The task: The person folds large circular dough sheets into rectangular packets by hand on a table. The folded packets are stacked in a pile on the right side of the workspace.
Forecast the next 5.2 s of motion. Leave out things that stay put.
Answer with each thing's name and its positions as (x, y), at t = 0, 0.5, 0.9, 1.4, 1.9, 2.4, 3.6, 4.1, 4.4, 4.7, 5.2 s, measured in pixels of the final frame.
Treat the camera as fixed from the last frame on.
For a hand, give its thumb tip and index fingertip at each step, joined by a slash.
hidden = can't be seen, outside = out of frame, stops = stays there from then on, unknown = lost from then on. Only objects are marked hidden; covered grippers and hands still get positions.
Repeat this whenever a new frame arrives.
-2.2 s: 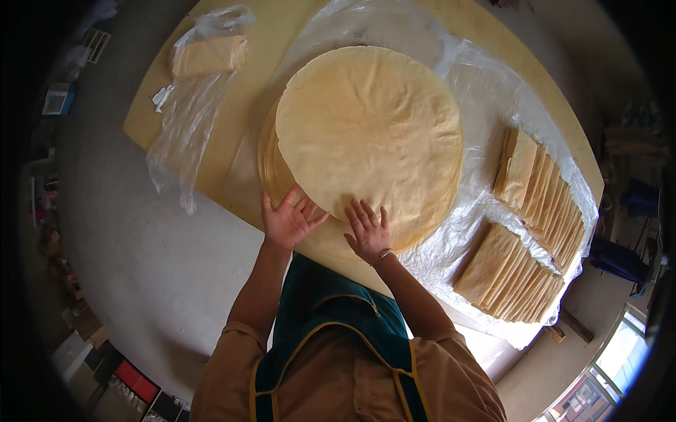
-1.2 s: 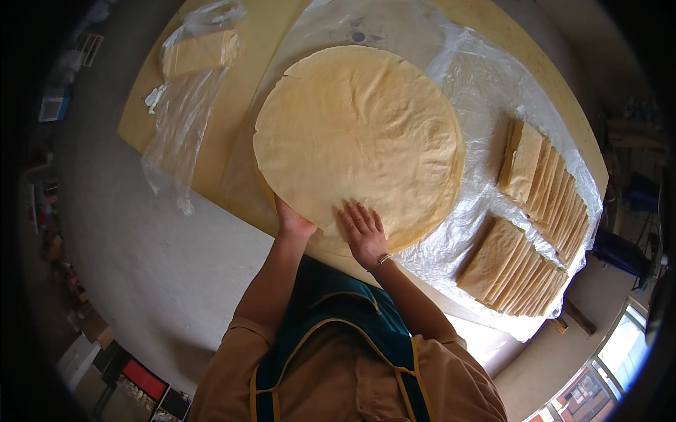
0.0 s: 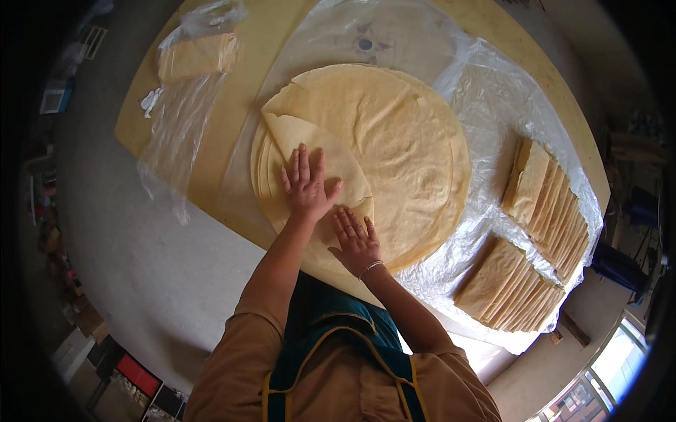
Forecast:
thin yellow dough sheet: (365, 166) (364, 167) (358, 164) (355, 163) (345, 165) (340, 163) (340, 173) stops
left hand: (337, 183)/(318, 150) (327, 177)/(305, 141) (371, 163)/(364, 144) (387, 134)/(382, 134) (359, 153)/(358, 145) (351, 148)/(336, 133) (309, 237)/(301, 220) (317, 265)/(333, 241) (321, 270)/(334, 246) (323, 255)/(334, 241) (322, 254)/(336, 241)
right hand: (332, 246)/(334, 216) (429, 162)/(457, 150) (434, 178)/(432, 155) (398, 205)/(395, 177) (371, 178)/(379, 140) (359, 179)/(367, 144) (397, 227)/(408, 222) (398, 233)/(411, 225) (399, 233)/(402, 231) (404, 232)/(397, 230) (407, 230)/(392, 222)

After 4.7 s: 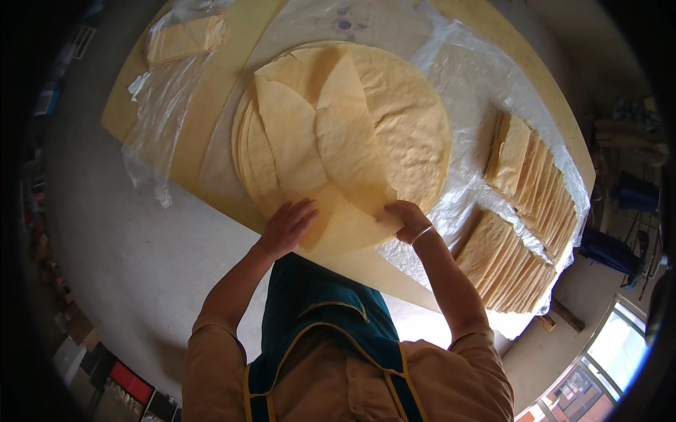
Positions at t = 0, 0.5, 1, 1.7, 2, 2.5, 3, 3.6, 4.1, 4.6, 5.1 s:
thin yellow dough sheet: (324, 150) (322, 149) (321, 136) (323, 130) (320, 128) (316, 131) (313, 130) (318, 131) (321, 135) (323, 151) (325, 154)
left hand: (304, 229)/(316, 213) (303, 228)/(317, 213) (305, 187)/(302, 169) (333, 191)/(339, 169) (333, 193)/(337, 169) (319, 185)/(313, 150) (317, 160)/(292, 120) (262, 108)/(258, 105) (267, 102)/(262, 90) (277, 134)/(284, 117) (290, 136)/(295, 115)
right hand: (387, 203)/(380, 203) (389, 202)/(374, 192) (366, 179)/(377, 175) (365, 176)/(379, 157) (344, 179)/(353, 144) (333, 152)/(340, 115) (328, 111)/(347, 77) (356, 86)/(359, 81) (358, 99)/(361, 95) (371, 121)/(362, 111) (371, 129)/(353, 112)

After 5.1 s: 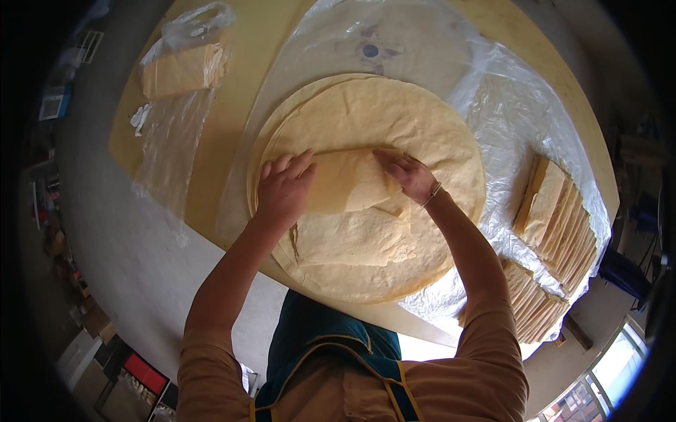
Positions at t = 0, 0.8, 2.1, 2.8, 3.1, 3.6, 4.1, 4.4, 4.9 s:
thin yellow dough sheet: (349, 208) (349, 208) (343, 199) (343, 189) (345, 188) (350, 170) (349, 160) stops
left hand: (310, 187)/(316, 164) (329, 186)/(321, 149) (350, 252)/(354, 201) (340, 235)/(348, 220) (335, 219)/(343, 196) (327, 202)/(320, 195) (337, 154)/(336, 132) (339, 155)/(344, 132) (349, 169)/(348, 132)
right hand: (399, 176)/(380, 159) (413, 195)/(433, 170) (399, 217)/(407, 209) (367, 200)/(358, 179) (367, 198)/(357, 178) (400, 212)/(399, 185) (379, 170)/(386, 170) (379, 167)/(390, 172) (391, 163)/(409, 153)

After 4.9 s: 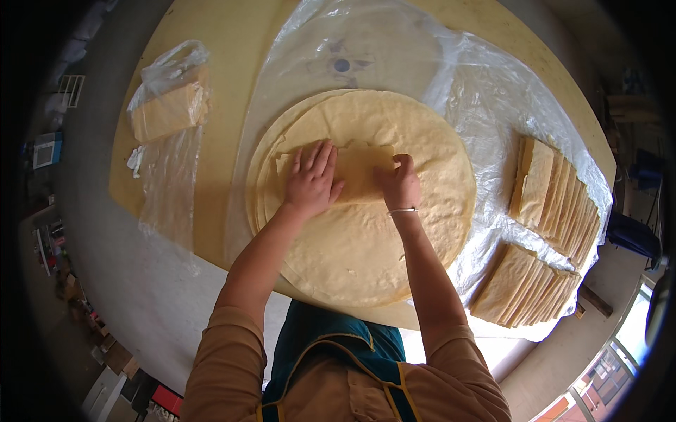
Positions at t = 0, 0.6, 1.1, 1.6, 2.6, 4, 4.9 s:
thin yellow dough sheet: (338, 176) (342, 178) (363, 225) (481, 286) (500, 274) (501, 283) (501, 283)
thin yellow dough sheet: (361, 211) (361, 211) (361, 211) (361, 211) (361, 211) (360, 191) (360, 204)
left hand: (340, 182)/(334, 147) (337, 178)/(331, 144) (349, 203)/(344, 194) (457, 272)/(455, 267) (464, 262)/(457, 247) (279, 257)/(278, 252) (294, 272)/(297, 267)
right hand: (379, 170)/(395, 157) (356, 209)/(366, 190) (360, 228)/(360, 221) (463, 295)/(467, 281) (477, 301)/(484, 288) (418, 269)/(424, 261) (403, 304)/(427, 293)

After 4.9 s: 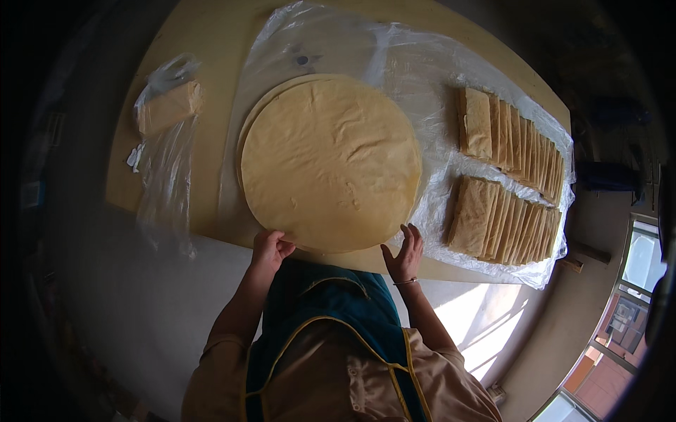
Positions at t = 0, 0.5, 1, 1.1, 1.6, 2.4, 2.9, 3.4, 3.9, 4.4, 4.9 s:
thin yellow dough sheet: (331, 166) (338, 151) (333, 152) (333, 151) (332, 151) (337, 166) (322, 167) (321, 169) (319, 162) (328, 162) (320, 176)
left hand: (281, 232)/(284, 229) (285, 224)/(268, 214) (337, 201)/(325, 175) (336, 202)/(324, 177) (313, 204)/(293, 182) (294, 192)/(274, 182) (329, 144)/(332, 148) (326, 155)/(322, 158) (347, 140)/(340, 112) (331, 152)/(324, 124) (330, 255)/(333, 238)
right hand: (386, 243)/(404, 225) (387, 208)/(388, 202) (379, 185)/(385, 178) (381, 187)/(386, 164) (360, 207)/(355, 189) (396, 156)/(410, 145) (374, 183)/(364, 165) (350, 185)/(344, 155) (347, 194)/(342, 164) (390, 213)/(386, 198) (396, 216)/(381, 207)

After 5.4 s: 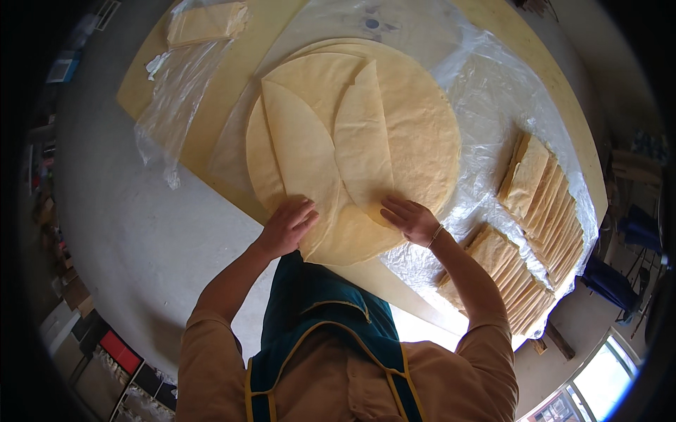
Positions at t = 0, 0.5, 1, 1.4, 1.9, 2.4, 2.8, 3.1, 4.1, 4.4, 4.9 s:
thin yellow dough sheet: (334, 158) (332, 141) (334, 140) (335, 138) (334, 137) (339, 140) (338, 162) (335, 165) (334, 160) (335, 159) (338, 157)
left hand: (304, 226)/(315, 215) (303, 214)/(304, 204) (300, 201)/(290, 181) (341, 202)/(341, 175) (331, 202)/(330, 170) (290, 114)/(288, 109) (292, 126)/(290, 121) (289, 105)/(299, 93) (325, 200)/(338, 183) (324, 208)/(338, 162) (317, 202)/(331, 163)
right hand: (396, 222)/(383, 210) (383, 197)/(390, 198) (383, 181)/(393, 188) (370, 184)/(383, 162) (347, 195)/(357, 165) (385, 99)/(392, 92) (398, 135)/(385, 125) (396, 138)/(384, 128) (356, 166)/(364, 130) (370, 156)/(383, 126) (404, 174)/(399, 157)

